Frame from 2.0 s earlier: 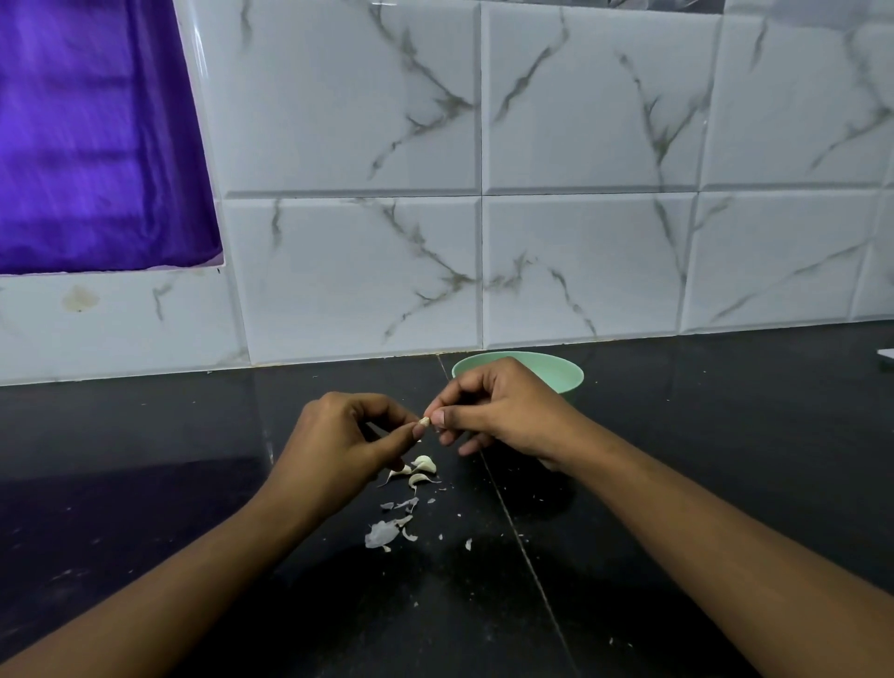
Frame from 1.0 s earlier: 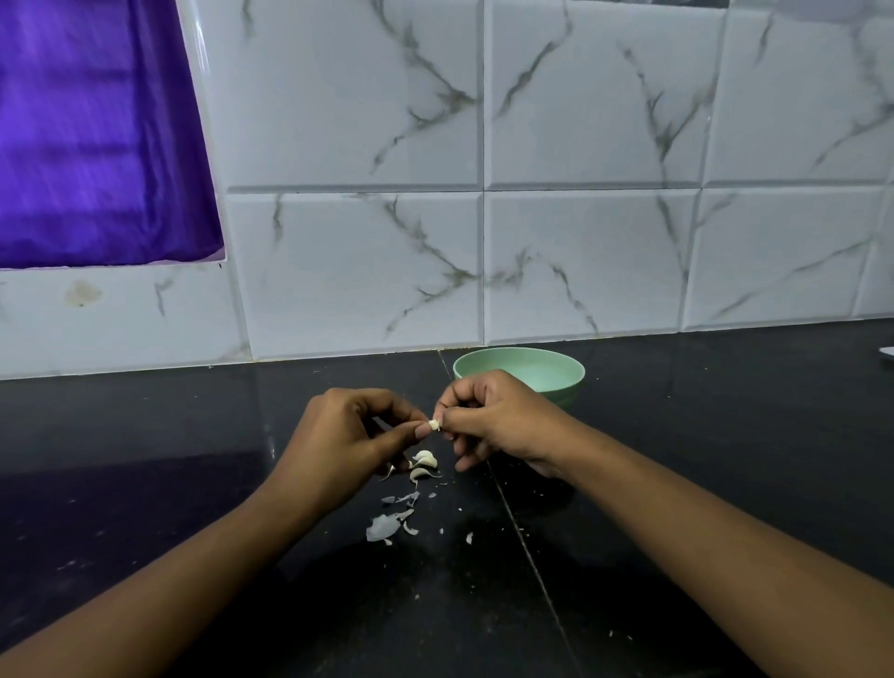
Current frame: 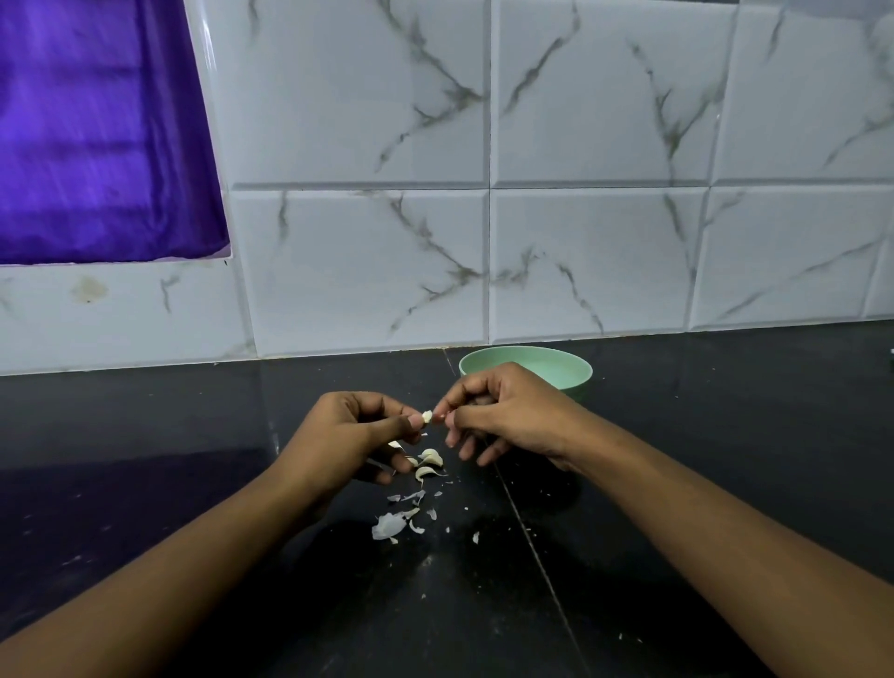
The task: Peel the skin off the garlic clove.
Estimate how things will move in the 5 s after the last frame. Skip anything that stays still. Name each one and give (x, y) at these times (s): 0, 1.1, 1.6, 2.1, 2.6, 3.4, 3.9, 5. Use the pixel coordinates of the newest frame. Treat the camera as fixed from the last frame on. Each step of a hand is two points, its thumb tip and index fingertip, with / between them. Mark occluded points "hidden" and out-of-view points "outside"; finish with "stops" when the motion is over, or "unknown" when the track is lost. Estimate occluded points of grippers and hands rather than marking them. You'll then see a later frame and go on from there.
left hand: (421, 419)/(421, 428) (417, 421)/(426, 433) (415, 414)/(420, 422) (397, 413)/(404, 436) (427, 455)/(433, 431) (415, 426)/(422, 431) (416, 417)/(425, 441) (401, 444)/(426, 429)
right hand: (440, 417)/(433, 421) (431, 420)/(436, 419) (424, 415)/(433, 417) (432, 416)/(434, 417) (432, 430)/(436, 433) (447, 455)/(429, 443) (443, 403)/(426, 397) (437, 426)/(427, 431)

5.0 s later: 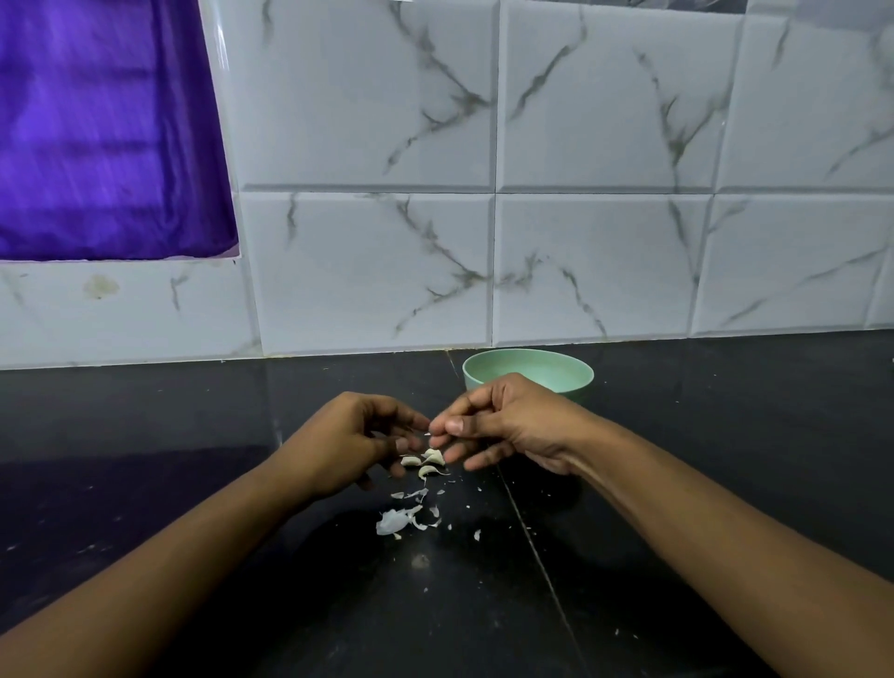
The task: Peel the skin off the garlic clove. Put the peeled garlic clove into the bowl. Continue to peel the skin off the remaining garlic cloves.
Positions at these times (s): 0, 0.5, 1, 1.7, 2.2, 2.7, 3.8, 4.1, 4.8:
curved garlic clove with a thin tail: (427, 471) (427, 471) (427, 471) (427, 471) (427, 471) (427, 471) (434, 427) (426, 403) (419, 398)
left hand: (405, 442)/(430, 429) (406, 439)/(427, 430) (403, 443)/(422, 431) (410, 437)/(423, 432) (406, 449)/(404, 456) (397, 458)/(395, 457) (412, 450)/(420, 430) (423, 414)/(425, 407) (417, 405)/(416, 396)
right hand: (441, 426)/(431, 430) (437, 406)/(441, 442) (449, 428)/(440, 419) (544, 308)/(481, 348) (502, 320)/(484, 341) (437, 451)/(429, 443) (429, 429)/(431, 415) (424, 405)/(433, 398) (418, 397)/(422, 400)

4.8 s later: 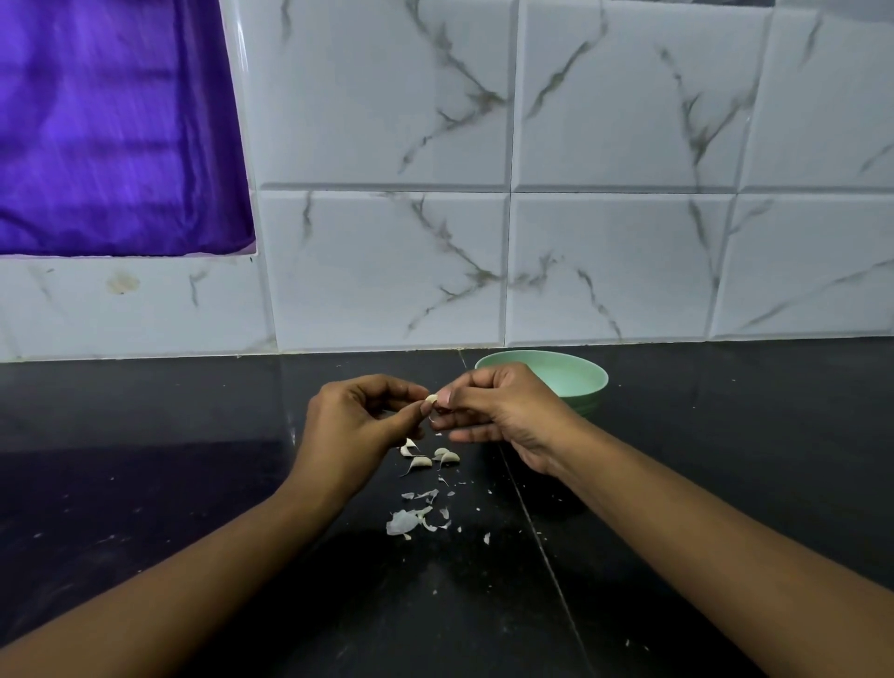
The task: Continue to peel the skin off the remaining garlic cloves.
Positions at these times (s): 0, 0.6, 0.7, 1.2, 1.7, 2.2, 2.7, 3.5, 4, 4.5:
curved garlic clove with a thin tail: (432, 400) (439, 404) (442, 406) (447, 408) (445, 408) (436, 407) (418, 392) (426, 410) (432, 413) (436, 420)
left hand: (429, 406)/(429, 398) (442, 412)/(439, 401) (445, 415)/(441, 405) (441, 417)/(441, 409) (439, 419)/(441, 414) (436, 415)/(433, 411) (422, 395)/(422, 392) (428, 416)/(433, 404) (433, 419)/(430, 410) (435, 425)/(434, 423)
right hand: (430, 398)/(434, 401) (440, 403)/(442, 403) (440, 404)/(444, 407) (441, 401)/(444, 406) (444, 405)/(442, 412) (438, 405)/(437, 408) (434, 418)/(442, 430) (445, 408)/(439, 411) (433, 414)/(435, 415) (435, 419)/(442, 423)

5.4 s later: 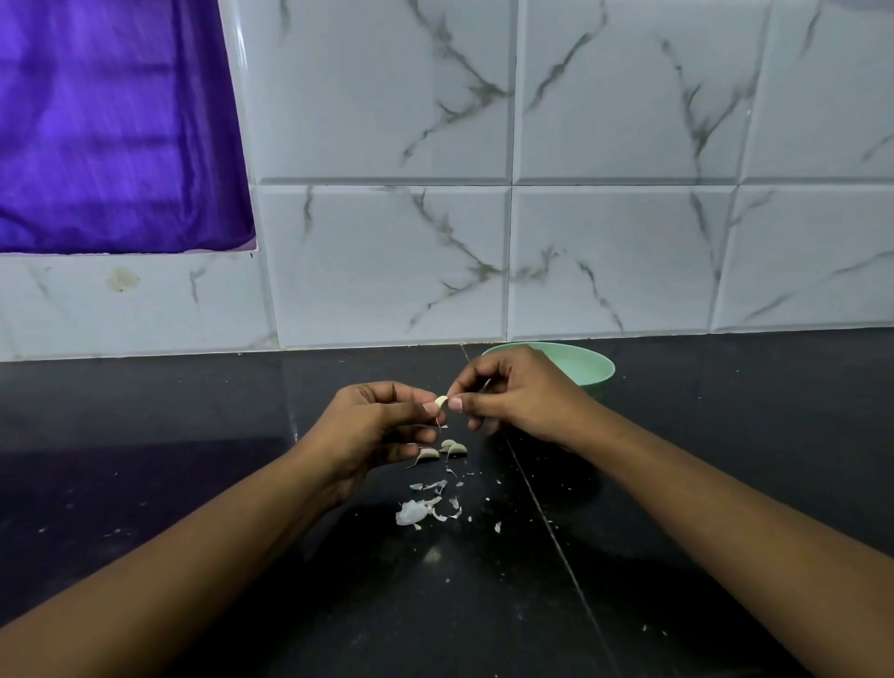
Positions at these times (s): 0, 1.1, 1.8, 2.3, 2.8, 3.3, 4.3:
right hand: (445, 403)/(447, 402) (451, 404)/(457, 412) (444, 402)/(446, 407) (445, 393)/(451, 402) (456, 403)/(462, 419) (465, 436)/(462, 431) (453, 396)/(459, 404)

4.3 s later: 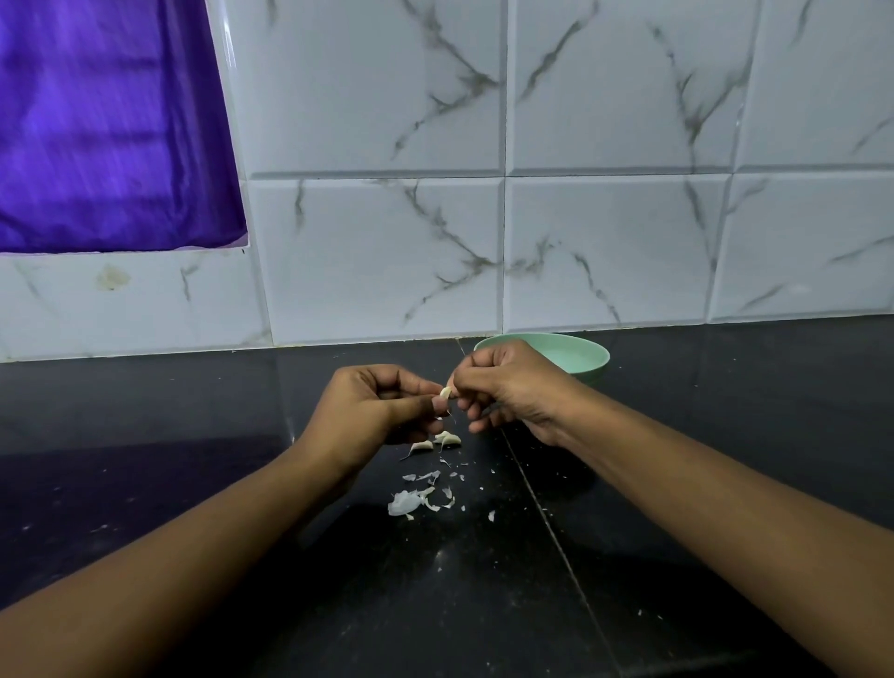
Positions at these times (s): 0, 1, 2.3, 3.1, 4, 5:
curved garlic clove with a thin tail: (446, 393) (435, 385) (434, 380) (434, 381) (430, 382) (450, 392)
left hand: (445, 407)/(442, 400) (442, 400)/(433, 389) (435, 386)/(433, 387) (424, 379)/(430, 389) (415, 383)/(429, 390) (414, 389)/(421, 392)
right hand: (445, 385)/(451, 393) (432, 386)/(439, 387) (428, 384)/(430, 373) (432, 384)/(428, 377) (428, 385)/(427, 378) (453, 392)/(444, 390)

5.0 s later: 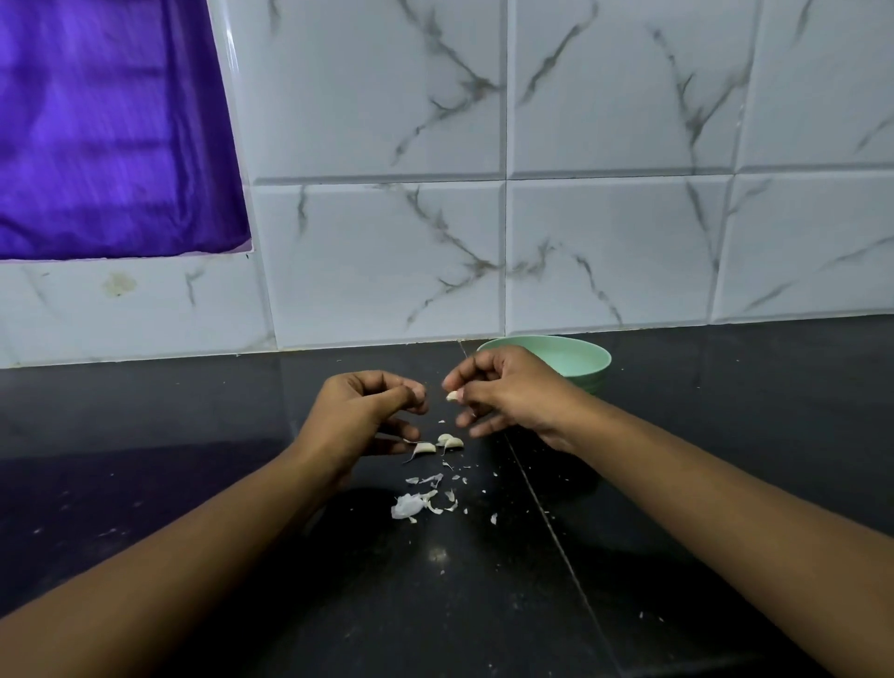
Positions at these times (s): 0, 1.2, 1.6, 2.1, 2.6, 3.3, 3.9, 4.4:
curved garlic clove with a thin tail: (453, 396) hidden (458, 419) (435, 394) (437, 401) (428, 381) (419, 385) (436, 395)
left hand: (416, 393)/(424, 395) (423, 455)/(408, 407) (426, 437)/(415, 378) (438, 400)/(440, 397) (440, 404)/(435, 407) (432, 387)/(431, 390) (418, 393)/(427, 391) (432, 403)/(429, 410)
right hand: (455, 395)/(446, 393) (463, 425)/(461, 421) (459, 416)/(453, 412) (433, 397)/(437, 390) (433, 397)/(439, 397) (442, 409)/(450, 418) (432, 451)/(445, 432) (440, 392)/(429, 380)

